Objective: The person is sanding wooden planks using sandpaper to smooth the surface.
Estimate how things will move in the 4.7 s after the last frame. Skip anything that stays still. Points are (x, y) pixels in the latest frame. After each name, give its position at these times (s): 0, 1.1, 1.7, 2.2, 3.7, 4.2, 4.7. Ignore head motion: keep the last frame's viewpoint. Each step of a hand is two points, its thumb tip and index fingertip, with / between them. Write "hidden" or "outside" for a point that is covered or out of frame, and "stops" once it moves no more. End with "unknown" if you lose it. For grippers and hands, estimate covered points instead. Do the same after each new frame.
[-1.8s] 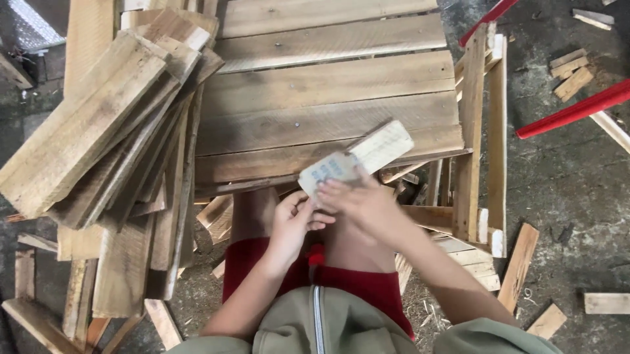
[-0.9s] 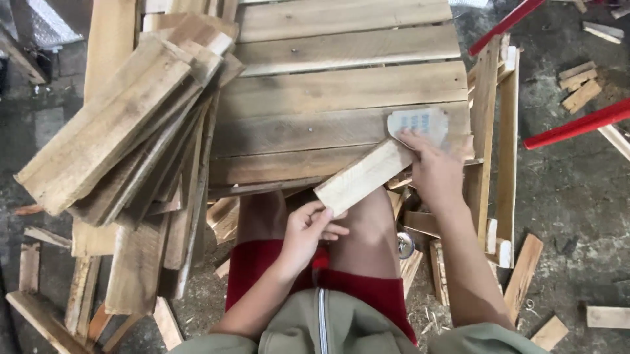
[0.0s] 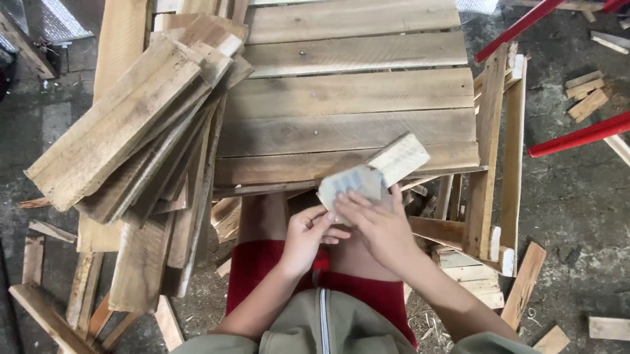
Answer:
gray sandpaper with blue print: (350, 189) (419, 154) (360, 179) (432, 135) (363, 177) (404, 155) (388, 155)
right hand: (354, 221)/(337, 203) (407, 177)/(401, 163) (369, 199)/(342, 184) (419, 164)/(411, 143) (366, 198)/(350, 191) (419, 170)/(391, 157) (385, 182)/(367, 171)

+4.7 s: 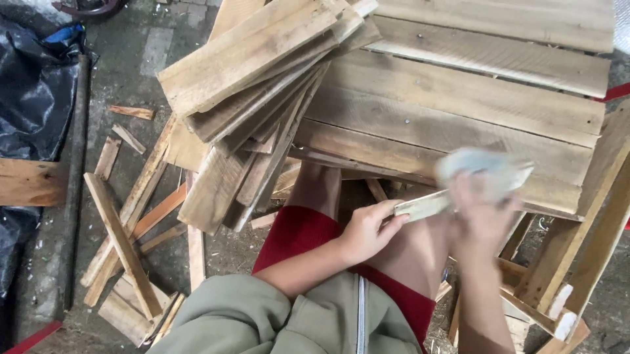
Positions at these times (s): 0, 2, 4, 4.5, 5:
short pale wooden plank: (463, 194) (451, 199) (416, 180) (423, 180) (423, 175)
gray sandpaper with blue print: (476, 171) (532, 183) (414, 180) (472, 143) (416, 165)
left hand: (405, 216)/(405, 203) (397, 216)/(401, 205) (366, 206)/(373, 202) (369, 207)/(376, 203) (369, 200)/(372, 204)
right hand: (459, 198)/(447, 180) (502, 207)/(500, 190) (420, 211)/(409, 198) (455, 181)/(442, 156) (420, 197)/(409, 179)

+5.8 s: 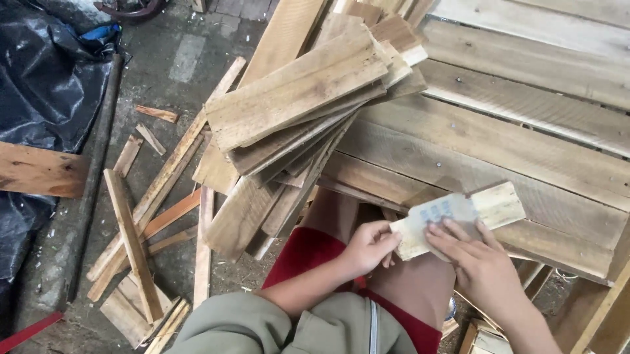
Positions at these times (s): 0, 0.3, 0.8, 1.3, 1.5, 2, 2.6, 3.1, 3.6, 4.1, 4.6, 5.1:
gray sandpaper with blue print: (443, 218) (483, 197) (447, 218) (469, 202) (510, 199) (466, 221) (488, 199) (495, 208) (451, 226) (513, 202) (433, 232) (507, 188)
right hand: (455, 247)/(435, 227) (489, 232)/(467, 210) (474, 247)/(441, 224) (487, 242)/(455, 221) (502, 232)/(484, 210) (470, 258)/(450, 235) (479, 236)/(463, 218) (488, 245)/(468, 220) (457, 250)/(444, 235) (497, 231)/(484, 214) (448, 251)/(431, 231) (493, 231)/(477, 206)

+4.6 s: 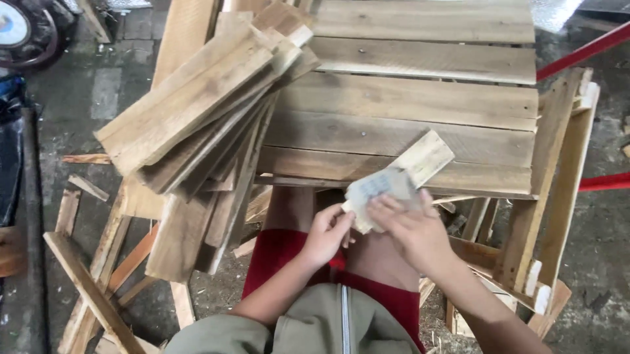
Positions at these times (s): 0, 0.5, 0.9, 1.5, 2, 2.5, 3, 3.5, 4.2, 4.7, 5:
gray sandpaper with blue print: (381, 194) (433, 137) (442, 131) (405, 161) (439, 141) (397, 166) (417, 170) (445, 148) (448, 146) (390, 185) (399, 161)
right hand: (399, 207)/(377, 194) (433, 179)/(413, 160) (435, 160)/(425, 146) (426, 184)/(406, 176) (442, 169)/(425, 156) (416, 189)/(397, 181) (432, 196)/(414, 187) (445, 178)/(428, 163) (448, 180)/(426, 169) (403, 204)/(389, 195) (407, 179)/(393, 171)

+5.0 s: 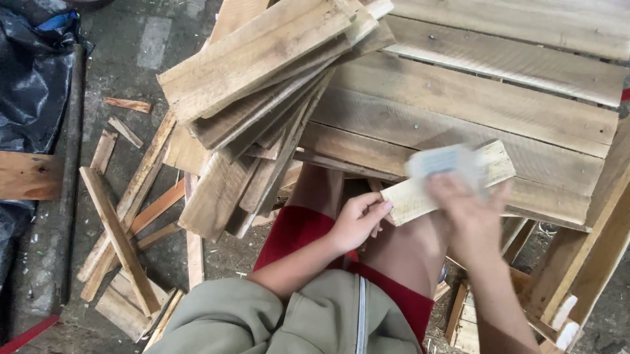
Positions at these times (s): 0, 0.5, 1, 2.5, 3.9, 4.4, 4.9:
short pale wooden plank: (447, 183) (445, 189) (439, 194) (448, 179) (442, 182) (439, 189) (445, 185)
gray sandpaper with blue print: (447, 169) (439, 174) (500, 167) (450, 173) (461, 147) (483, 152) (416, 177)
right hand: (450, 189)/(438, 178) (461, 204)/(435, 187) (488, 197)/(480, 179) (455, 199)/(447, 184) (464, 181)/(446, 164) (478, 181)/(468, 163) (435, 204)/(416, 187)

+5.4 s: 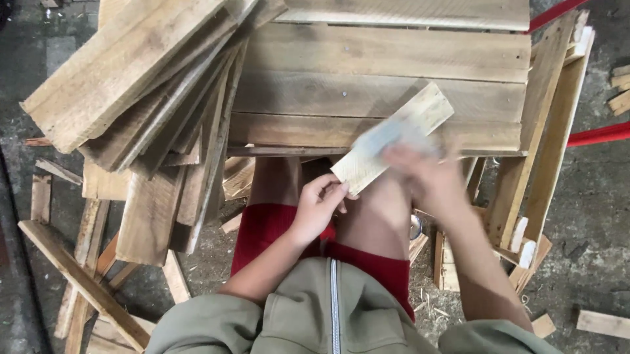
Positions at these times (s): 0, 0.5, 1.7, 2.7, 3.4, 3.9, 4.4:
short pale wooden plank: (392, 139) (390, 142) (378, 119) (372, 147) (368, 153) (374, 149) (377, 146)
gray sandpaper with blue print: (392, 140) (405, 130) (494, 140) (355, 150) (382, 106) (355, 137) (366, 126)
left hand: (347, 186)/(351, 181) (348, 191)/(352, 188) (338, 175)/(341, 157) (339, 196)/(344, 186) (336, 198)/(340, 184) (344, 203)/(344, 194) (343, 199)/(344, 190)
right hand: (409, 167)/(383, 156) (421, 161)/(399, 147) (484, 171)/(484, 153) (381, 164)/(356, 157) (386, 141)/(361, 122) (410, 127)/(366, 130) (386, 154)/(360, 130)

